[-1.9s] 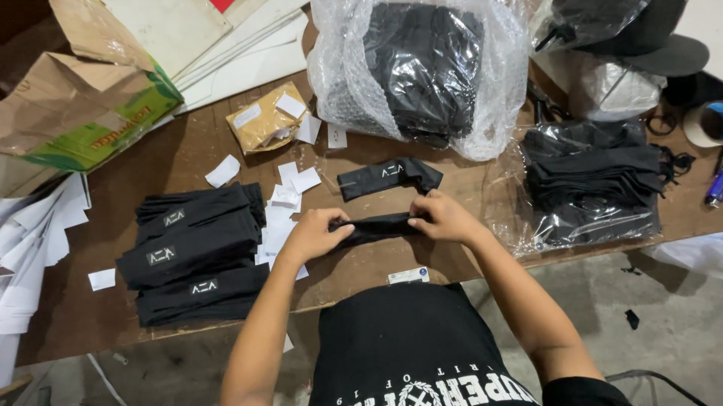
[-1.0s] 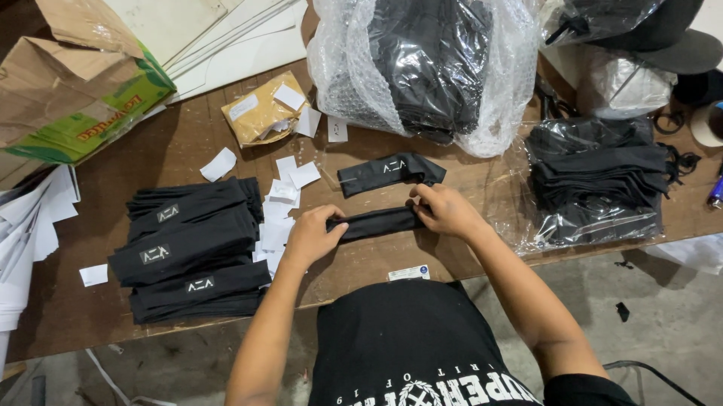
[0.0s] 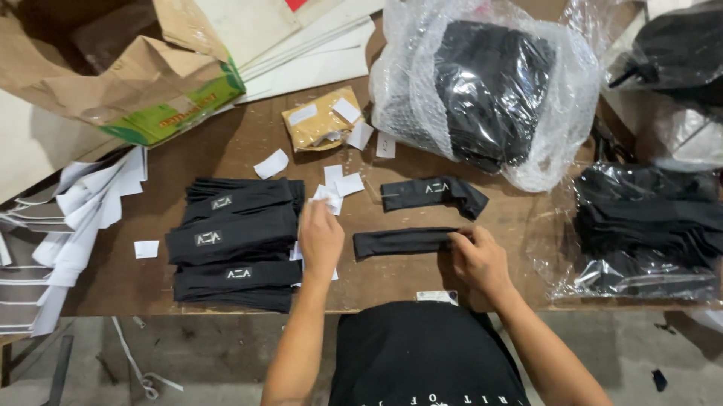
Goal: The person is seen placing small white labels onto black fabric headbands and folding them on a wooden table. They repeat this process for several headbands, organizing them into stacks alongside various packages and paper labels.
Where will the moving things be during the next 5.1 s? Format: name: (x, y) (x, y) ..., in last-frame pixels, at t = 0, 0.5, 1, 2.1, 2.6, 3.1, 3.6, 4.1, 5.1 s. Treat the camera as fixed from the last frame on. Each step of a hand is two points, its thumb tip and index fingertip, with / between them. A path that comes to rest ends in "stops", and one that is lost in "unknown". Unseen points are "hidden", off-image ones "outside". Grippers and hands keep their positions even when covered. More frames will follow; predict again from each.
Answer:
small white logo label: (350, 184) (350, 184) (350, 184) (350, 184) (358, 173) (353, 197) (371, 231) (432, 221) (464, 237)
white label backing paper: hidden hidden hidden hidden hidden (356, 196) (377, 228) (363, 200) (363, 200)
white paper slip: (333, 176) (333, 176) (333, 176) (333, 176) (333, 176) (333, 176) (333, 176) (333, 176) (331, 159)
left hand: (339, 214)/(339, 206) (334, 195)/(322, 186) (337, 194)/(328, 195) (330, 192)/(322, 185) (349, 181)/(355, 167) (343, 199)/(346, 201) (372, 234)/(375, 232) (347, 184)/(342, 179) (330, 168)/(328, 154)
right hand: (455, 246)/(450, 235) (452, 249)/(451, 237) (441, 250)/(443, 236) (356, 188)/(360, 185) (382, 191)/(385, 182) (398, 209)/(399, 199) (382, 246)/(379, 229) (436, 224)/(435, 217) (474, 245)/(474, 235)

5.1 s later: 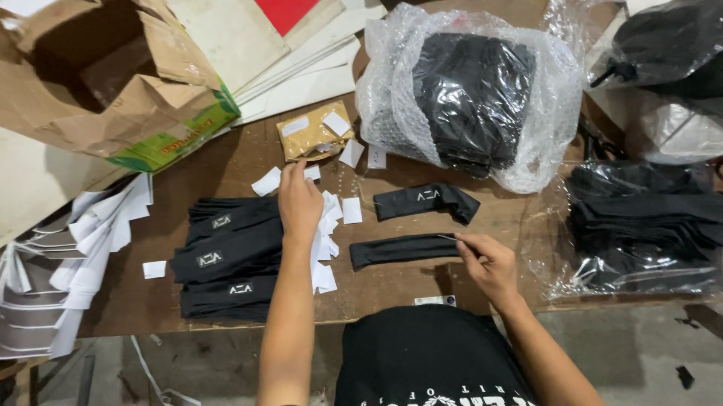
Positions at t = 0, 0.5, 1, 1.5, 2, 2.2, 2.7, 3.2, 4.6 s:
small white logo label: (447, 237) (434, 248) (431, 253) (439, 243) (421, 256) (422, 267) (420, 268) (412, 253) (410, 246)
white paper slip: hidden hidden hidden (348, 229) (345, 245) stops
left hand: (312, 180)/(309, 166) (341, 216)/(337, 207) (337, 207)/(339, 192) (328, 219)/(325, 210) (406, 264)/(403, 249) (414, 267)/(415, 256) (418, 271)/(418, 238) (404, 254)/(403, 249) (402, 246)/(394, 234)
right hand: (459, 243)/(458, 234) (445, 252)/(443, 241) (444, 256)/(440, 246) (449, 251)/(448, 239) (434, 266)/(433, 250) (432, 274)/(429, 259) (426, 269)/(428, 266) (422, 252)/(425, 255) (420, 244)/(425, 245)

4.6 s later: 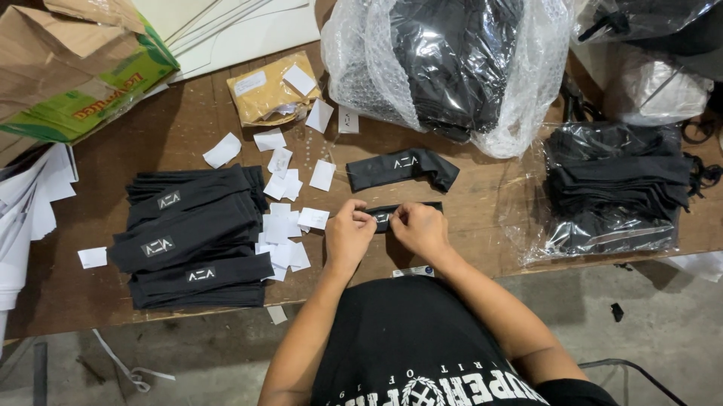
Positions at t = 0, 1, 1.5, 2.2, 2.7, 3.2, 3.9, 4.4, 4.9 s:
left hand: (373, 218)/(365, 205) (357, 221)/(346, 207) (338, 224)/(333, 214) (380, 237)/(379, 217) (380, 235)/(382, 214) (380, 228)/(381, 220) (373, 225)/(367, 215) stops
right hand: (392, 216)/(397, 217) (400, 212)/(410, 213) (427, 215)/(436, 205) (391, 222)/(398, 216) (395, 223)/(402, 224) (394, 224)/(400, 223) (394, 222)/(402, 205) (395, 219)/(410, 202) (393, 219)/(409, 203)

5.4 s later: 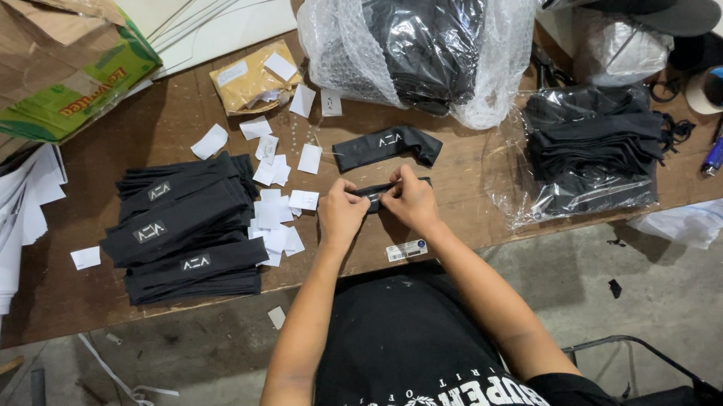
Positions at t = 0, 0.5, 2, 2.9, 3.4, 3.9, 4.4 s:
black fabric headband: (374, 198) (375, 201) (170, 245) hidden hidden hidden (206, 262)
black fabric headband: hidden hidden hidden (635, 138) (648, 147) (606, 153) (481, 214)
small white logo label: (374, 197) (375, 201) (157, 254) hidden hidden hidden (203, 261)
left hand: (364, 198)/(353, 189) (337, 207)/(326, 196) (196, 262)/(185, 259) (569, 154)/(582, 142) (581, 145)/(595, 138) (543, 200)/(541, 192) (441, 258)/(446, 253)
right hand: (382, 195)/(396, 180) (410, 189)/(421, 173) (352, 224)/(357, 211) (621, 328)/(629, 330) (589, 223)/(607, 212) (503, 248)/(501, 239) (508, 193)/(486, 189)

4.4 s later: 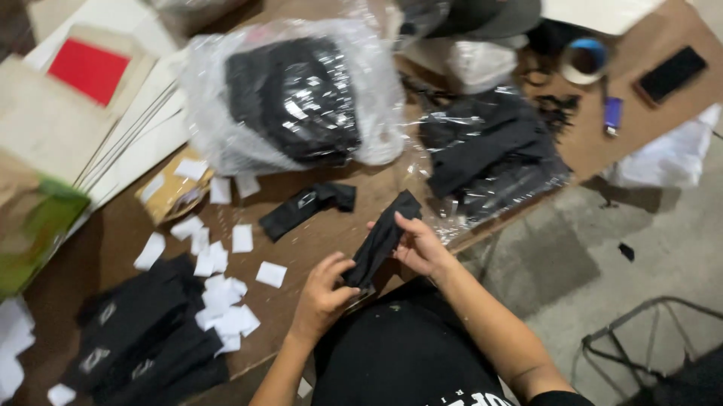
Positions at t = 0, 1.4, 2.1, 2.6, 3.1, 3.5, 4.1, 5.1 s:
black fabric headband: (381, 241) (336, 258) (331, 260) (330, 259) (327, 259) (327, 261) (326, 264) (324, 268)
left hand: (356, 294)/(356, 289) (297, 291)/(293, 291) (295, 278)/(291, 274) (295, 278)/(289, 274) (296, 284)/(286, 272) (292, 284)/(286, 273) (303, 278)/(287, 265) (252, 249)/(240, 245)
right hand: (400, 214)/(382, 216) (374, 237)/(376, 234) (358, 238)/(360, 226) (359, 239)/(359, 223) (355, 239)/(357, 221) (359, 234)/(358, 219) (350, 285)/(338, 251) (364, 261)/(365, 231)

